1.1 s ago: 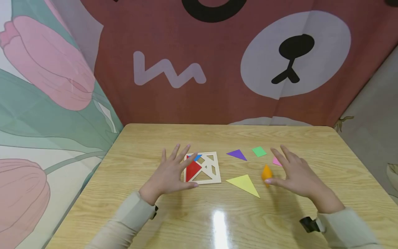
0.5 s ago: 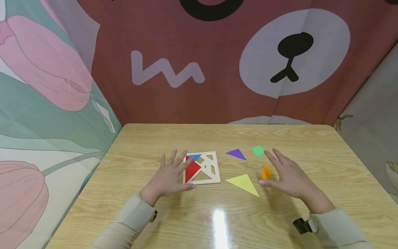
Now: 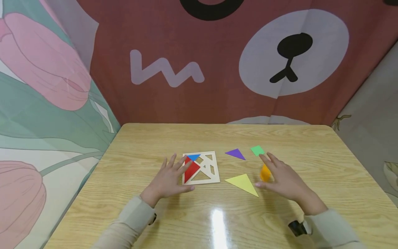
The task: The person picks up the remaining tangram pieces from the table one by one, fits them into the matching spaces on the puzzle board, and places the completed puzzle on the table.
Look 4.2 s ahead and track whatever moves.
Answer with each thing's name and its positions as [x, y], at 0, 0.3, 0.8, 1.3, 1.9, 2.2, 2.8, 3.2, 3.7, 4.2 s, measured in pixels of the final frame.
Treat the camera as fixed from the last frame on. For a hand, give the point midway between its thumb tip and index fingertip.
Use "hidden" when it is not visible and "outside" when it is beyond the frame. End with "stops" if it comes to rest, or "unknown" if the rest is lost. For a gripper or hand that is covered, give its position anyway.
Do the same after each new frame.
right hand: [260, 169] [258, 170] [255, 173] [252, 175] [248, 178] [247, 179] [246, 182] stops

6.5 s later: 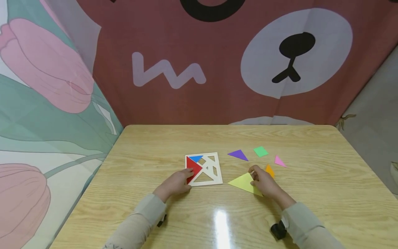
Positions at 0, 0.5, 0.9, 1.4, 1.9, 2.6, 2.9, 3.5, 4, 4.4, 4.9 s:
large yellow triangle tangram piece: [246, 183] [244, 184] [243, 182] [239, 181] [234, 181] [228, 181] [224, 180] [220, 179] [217, 178] [214, 178] [211, 177]
right hand: [252, 178] [250, 177] [249, 176] [245, 175] [239, 174] [232, 174] [229, 174] [224, 172] [221, 172] [219, 171] [216, 170]

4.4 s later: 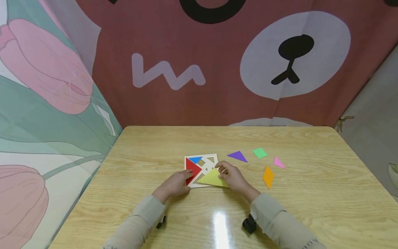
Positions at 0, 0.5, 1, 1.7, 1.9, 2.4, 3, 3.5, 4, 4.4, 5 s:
large yellow triangle tangram piece: [213, 179] [211, 179] [209, 177] [206, 178] [205, 178] [203, 179] stops
right hand: [218, 173] [216, 171] [214, 171] [211, 171] [209, 171] [208, 171] [206, 171] [205, 172] stops

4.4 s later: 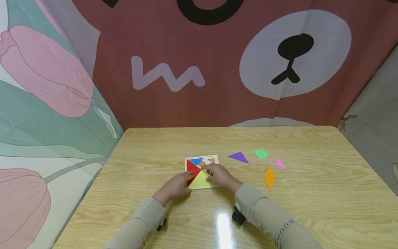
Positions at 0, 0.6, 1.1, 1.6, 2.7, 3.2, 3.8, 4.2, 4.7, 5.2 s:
right hand: [205, 175] [205, 176] [205, 176] [206, 180] [212, 178] [220, 179] [227, 178] [233, 178] [240, 176] [246, 175]

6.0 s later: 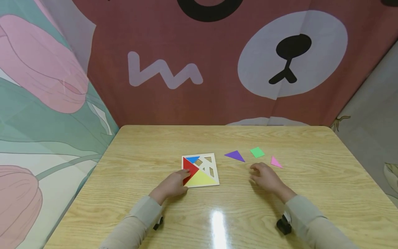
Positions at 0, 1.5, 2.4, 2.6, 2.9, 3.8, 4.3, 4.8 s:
orange parallelogram tangram piece: hidden [265, 175] [247, 172] [247, 172] [247, 172] [247, 175] [245, 174] [237, 174]
right hand: [252, 173] [266, 175] [268, 176] [262, 174] [254, 171] [249, 176] [247, 174] [237, 171]

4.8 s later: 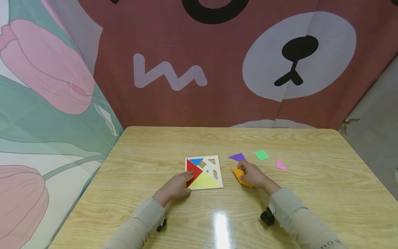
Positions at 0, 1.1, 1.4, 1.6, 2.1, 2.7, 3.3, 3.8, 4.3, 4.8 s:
orange parallelogram tangram piece: [241, 177] [231, 173] [228, 173] [225, 172] [220, 171] [216, 171] [214, 172] [215, 173] stops
right hand: [241, 174] [230, 168] [227, 167] [224, 166] [221, 166] [218, 167] [217, 170] [217, 171] [219, 174] [221, 174]

